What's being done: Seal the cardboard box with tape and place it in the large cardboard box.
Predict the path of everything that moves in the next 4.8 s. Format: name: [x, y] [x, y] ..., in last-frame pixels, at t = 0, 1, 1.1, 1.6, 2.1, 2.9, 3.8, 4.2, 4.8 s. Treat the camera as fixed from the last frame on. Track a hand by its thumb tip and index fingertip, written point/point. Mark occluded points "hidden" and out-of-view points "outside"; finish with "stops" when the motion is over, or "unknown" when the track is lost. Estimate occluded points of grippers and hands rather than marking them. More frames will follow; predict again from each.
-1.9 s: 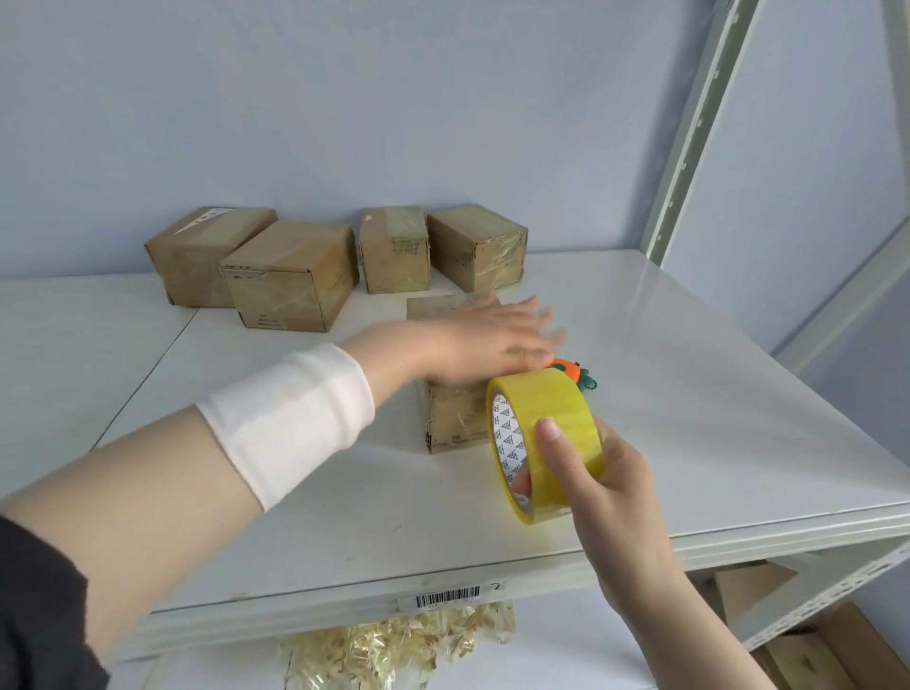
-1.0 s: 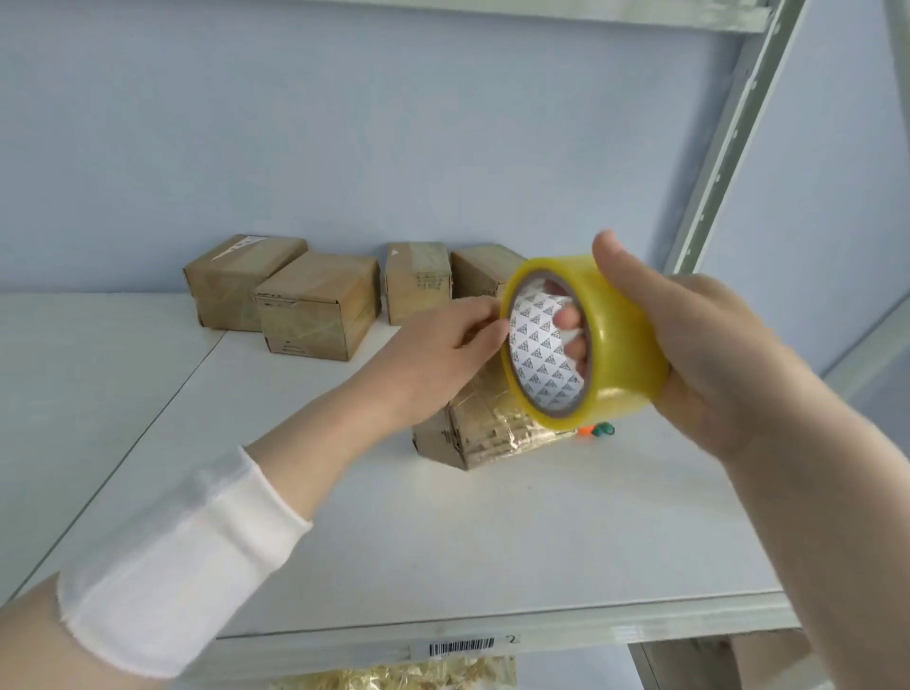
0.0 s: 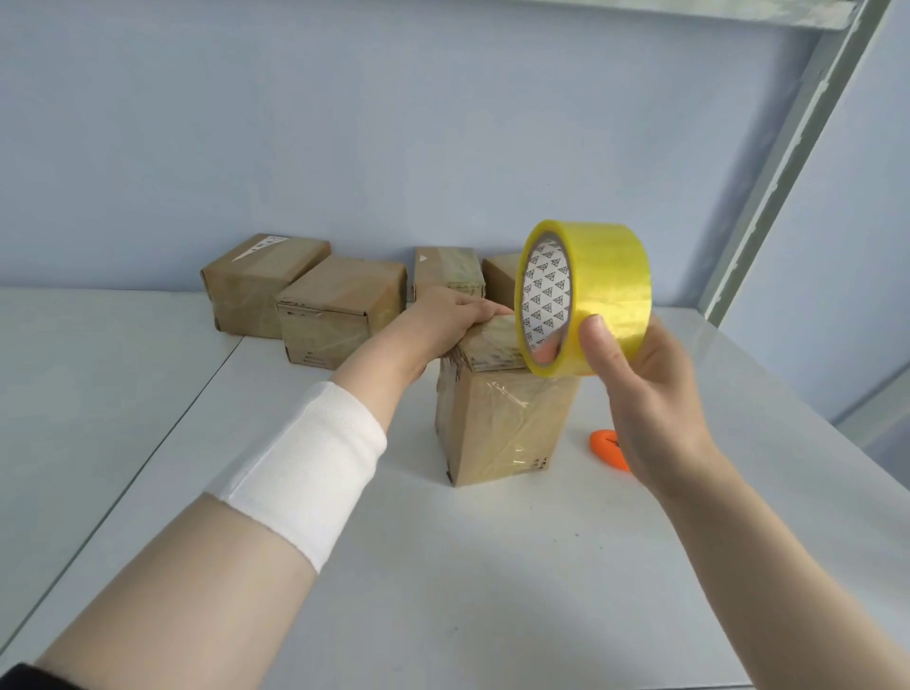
small taped cardboard box: [505, 401] [520, 435] [510, 435] [513, 437] [510, 426] [534, 402] [514, 393] [523, 398] [509, 405]
yellow tape roll: [583, 299] [567, 318] [537, 317] [568, 364] [599, 545] [596, 281] [601, 437] [583, 303] [547, 331]
left hand: [497, 310]/[521, 323] [500, 323]/[500, 328] [488, 334]/[488, 342] [486, 347]/[481, 355] [487, 335]/[484, 342] [521, 306]/[531, 320] [511, 294]/[519, 311] [511, 312]/[501, 308] [468, 324]/[470, 336]
right hand: [574, 308]/[544, 335] [576, 247]/[538, 293] [540, 278]/[512, 309] [575, 369]/[532, 393] [624, 540]/[581, 555] [587, 250]/[554, 272] [615, 473]/[574, 479] [618, 214]/[578, 293] [573, 291]/[542, 323]

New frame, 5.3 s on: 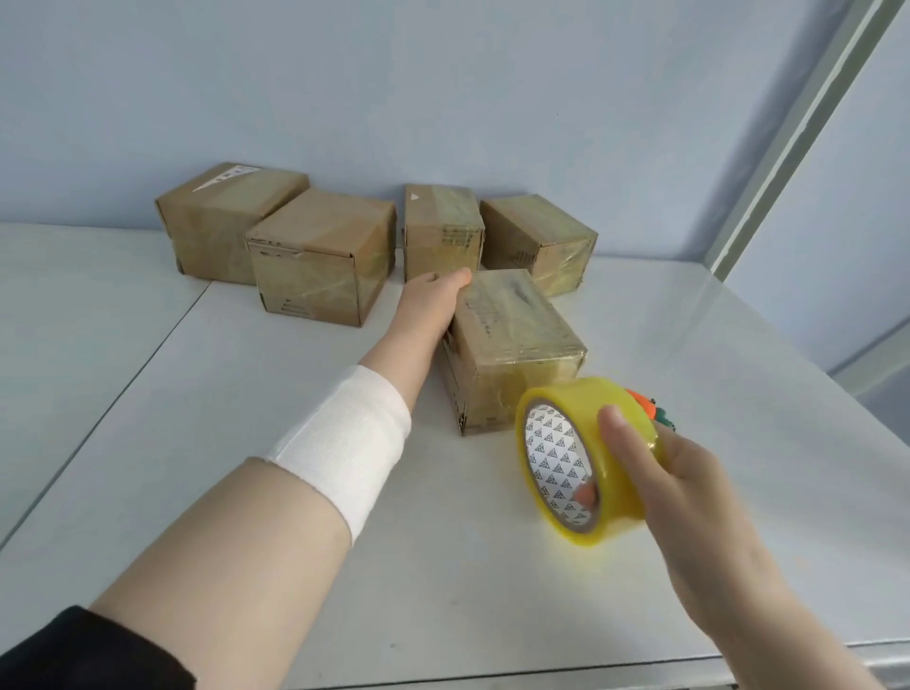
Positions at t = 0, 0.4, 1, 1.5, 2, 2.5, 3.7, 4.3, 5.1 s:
small taped cardboard box: [512, 349] [490, 332] [502, 320] [517, 300] stops
yellow tape roll: [589, 460] [562, 417] [574, 431] [531, 420] [538, 424] [545, 426] [545, 419] [520, 399] [335, 392]
orange carrot-shaped cutter: [646, 408] [646, 408] [646, 408] [610, 410] [621, 372] [556, 306] [579, 314] [520, 265] [362, 272]
left hand: [469, 270]/[467, 281] [577, 308]/[556, 267] [559, 271]/[539, 268] [535, 335]/[537, 355] [534, 335]/[541, 349] [538, 333]/[544, 347] [530, 337]/[531, 349] [525, 305]/[534, 318] [355, 315]/[271, 246]
right hand: [616, 408]/[567, 442] [560, 351]/[539, 393] [572, 388]/[541, 429] [619, 385]/[617, 374] [628, 357]/[607, 349] [538, 311]/[542, 286] [569, 339]/[573, 314] [506, 247]/[506, 230] [328, 256]/[328, 243]

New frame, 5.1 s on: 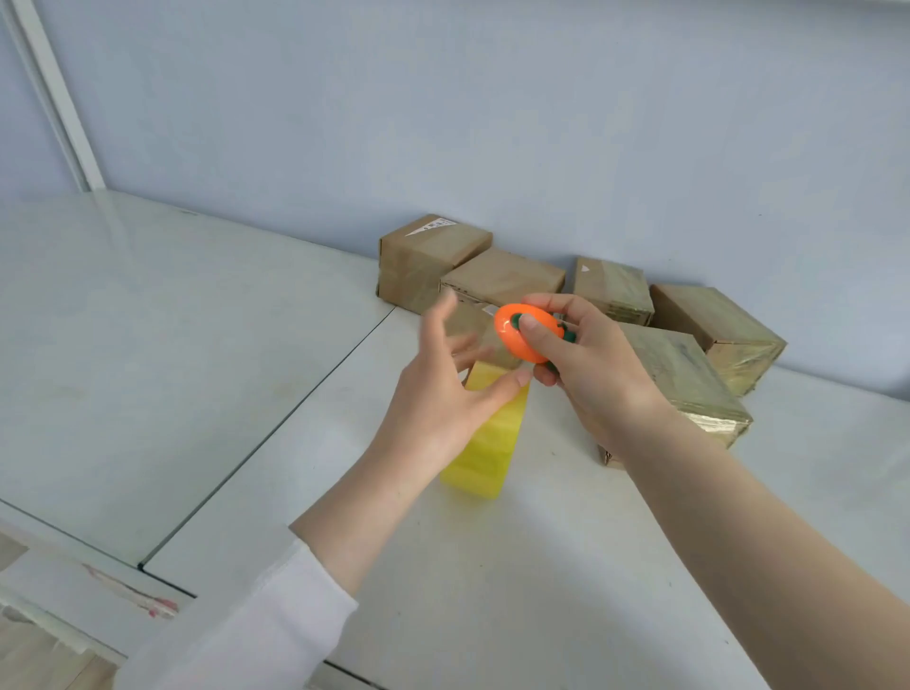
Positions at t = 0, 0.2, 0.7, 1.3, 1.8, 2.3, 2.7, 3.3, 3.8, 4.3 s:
small taped cardboard box: [680, 391] [680, 391] [673, 465] [695, 504] [724, 501] [737, 506] [726, 523] [738, 505] [746, 510] [713, 501]
yellow tape roll: [486, 434] [493, 435] [505, 374] stops
orange carrot-shaped cutter: [532, 331] [520, 352] [529, 375] stops
left hand: [529, 373]/[472, 298] [531, 371]/[516, 308] [691, 415]/[679, 391] [727, 427]/[714, 374] [731, 547]/[731, 440] [753, 377]/[749, 347] [746, 433]/[738, 389] [670, 411]/[741, 461] [763, 553]/[661, 424] [625, 400]/[621, 406]
right hand: [518, 316]/[521, 305] [518, 321]/[513, 331] [704, 357]/[704, 381] [740, 433]/[725, 375] [824, 529]/[760, 423] [810, 397]/[778, 360] [764, 459]/[739, 391] [843, 453]/[743, 435] [836, 588]/[803, 462] [904, 470]/[795, 453]

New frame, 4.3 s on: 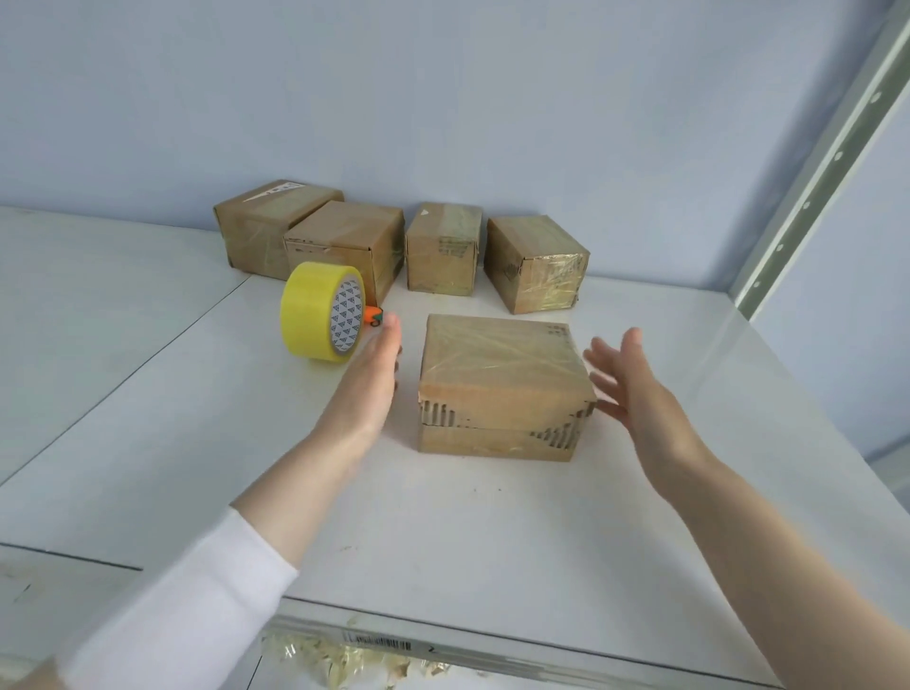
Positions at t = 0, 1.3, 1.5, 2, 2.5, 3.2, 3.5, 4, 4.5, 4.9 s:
small taped cardboard box: [503, 387] outside hidden hidden hidden hidden outside outside outside outside
left hand: [397, 310]/[423, 321] outside unknown

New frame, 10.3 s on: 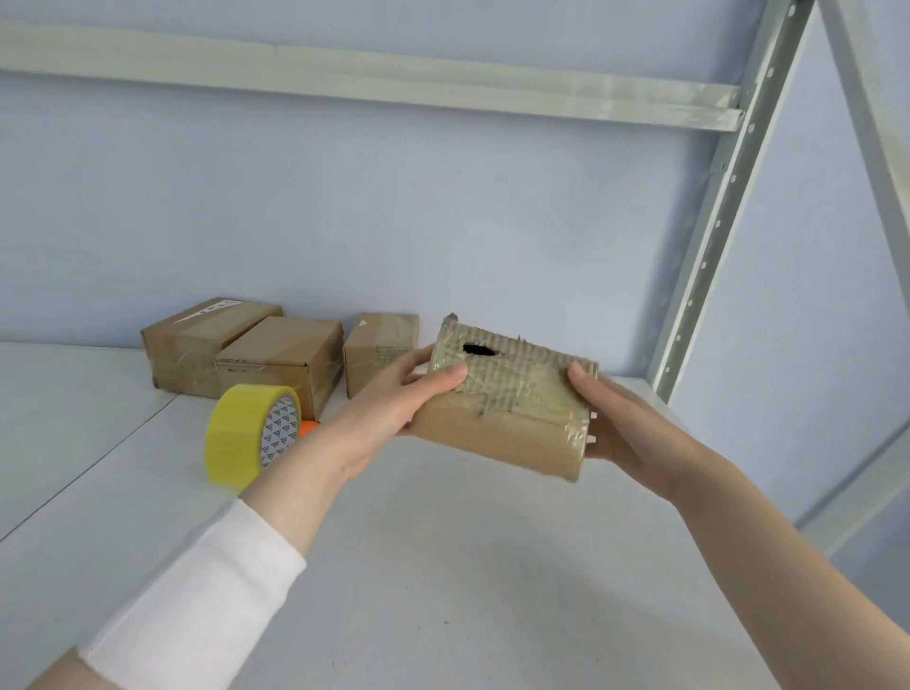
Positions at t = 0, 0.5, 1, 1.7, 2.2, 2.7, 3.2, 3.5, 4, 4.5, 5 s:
yellow tape roll: [253, 434] [253, 434] [253, 434] [260, 452] [218, 510] [246, 473] [391, 414] [439, 418] [427, 418] [440, 412] [447, 424]
orange carrot-shaped cutter: [309, 428] [309, 428] [309, 428] [309, 428] [297, 413] [314, 383] [474, 340] [551, 448] [512, 511] stops
small cardboard box with a hole: [505, 398] [497, 458] [416, 506] stops
left hand: [471, 376]/[466, 356] [465, 389]/[438, 374] [419, 437]/[423, 443] [271, 388]/[278, 394] [197, 477]/[160, 449] [245, 389]/[227, 404] [416, 320]/[386, 345] [437, 325]/[420, 347] [432, 328]/[416, 322] [447, 322]/[433, 321] [455, 263]/[439, 270]
right hand: [569, 367]/[532, 360] [514, 394]/[482, 410] [455, 454]/[442, 452] [414, 352]/[431, 333] [206, 405]/[220, 381] [246, 364]/[242, 359] [455, 315]/[442, 319] [544, 423]/[534, 422] [481, 398]/[464, 406] [399, 424]/[400, 451] [418, 416]/[414, 439]

